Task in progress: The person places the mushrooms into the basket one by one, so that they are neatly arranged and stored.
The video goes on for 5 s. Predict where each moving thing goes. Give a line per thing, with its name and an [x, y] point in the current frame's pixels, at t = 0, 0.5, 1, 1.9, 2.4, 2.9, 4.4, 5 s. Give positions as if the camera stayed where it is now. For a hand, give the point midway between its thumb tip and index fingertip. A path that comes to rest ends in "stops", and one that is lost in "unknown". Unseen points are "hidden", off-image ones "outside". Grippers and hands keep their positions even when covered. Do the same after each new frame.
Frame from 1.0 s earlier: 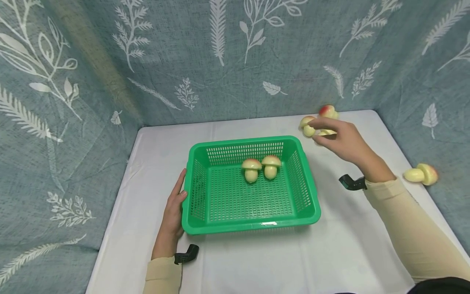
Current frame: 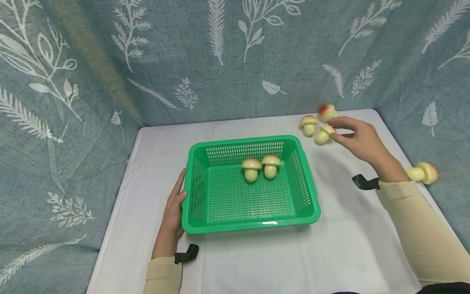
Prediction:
right hand: [316, 129] [322, 129] [325, 128] [329, 126] [327, 128] [324, 129] [318, 131] [317, 130]

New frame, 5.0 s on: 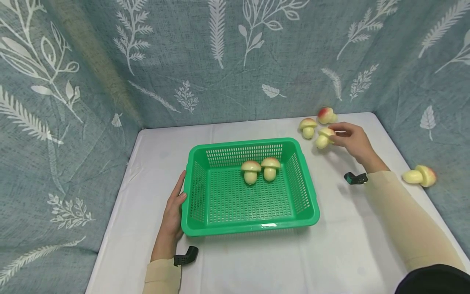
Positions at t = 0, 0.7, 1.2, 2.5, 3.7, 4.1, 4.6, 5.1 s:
cream toy mushroom with reddish cap: [325, 138] [317, 134] [306, 134] [272, 139] [247, 154] [239, 159] [230, 164] [228, 165]
right hand: [317, 132] [309, 129] [298, 128] [266, 132] [239, 148] [230, 153] [221, 158] [217, 160]

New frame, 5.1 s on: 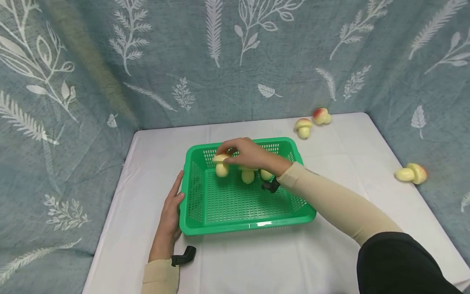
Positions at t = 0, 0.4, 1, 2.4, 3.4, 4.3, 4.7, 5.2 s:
right hand: [211, 159] [208, 164] [209, 168] [212, 166] [230, 144] [262, 128] [280, 125] [288, 122]

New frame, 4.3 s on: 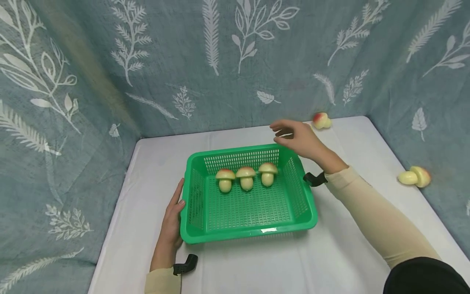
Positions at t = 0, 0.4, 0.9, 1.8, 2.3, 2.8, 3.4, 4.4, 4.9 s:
right hand: [262, 134] [279, 130] [287, 127] [305, 122] [310, 121] [309, 122] [301, 123] [288, 125] [284, 128]

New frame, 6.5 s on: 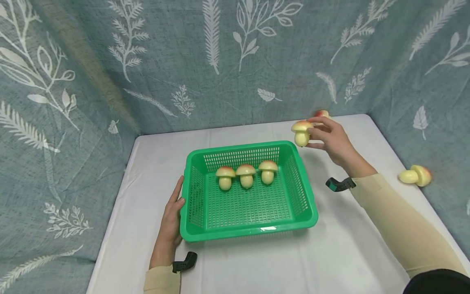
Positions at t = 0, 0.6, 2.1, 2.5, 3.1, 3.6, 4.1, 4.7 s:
cream toy mushroom with reddish cap: [302, 133] [296, 143] [280, 171] [275, 173] [270, 183] [270, 192] [273, 196] [276, 205]
right hand: [295, 124] [288, 135] [270, 163] [264, 166] [261, 176] [260, 184] [262, 190] [264, 196]

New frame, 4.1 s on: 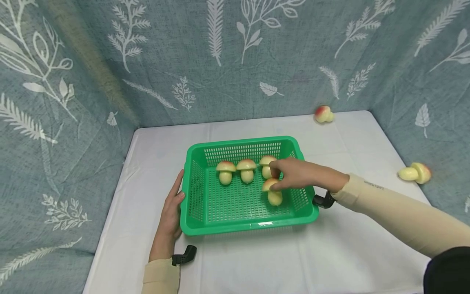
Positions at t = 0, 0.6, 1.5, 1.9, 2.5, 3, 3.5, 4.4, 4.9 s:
cream toy mushroom with reddish cap: [274, 192] [277, 200] [277, 203] [277, 204] [275, 204] [277, 201] stops
right hand: [263, 185] [265, 191] [264, 194] [264, 197] [263, 197] [262, 197] [260, 192] [278, 144] [295, 131]

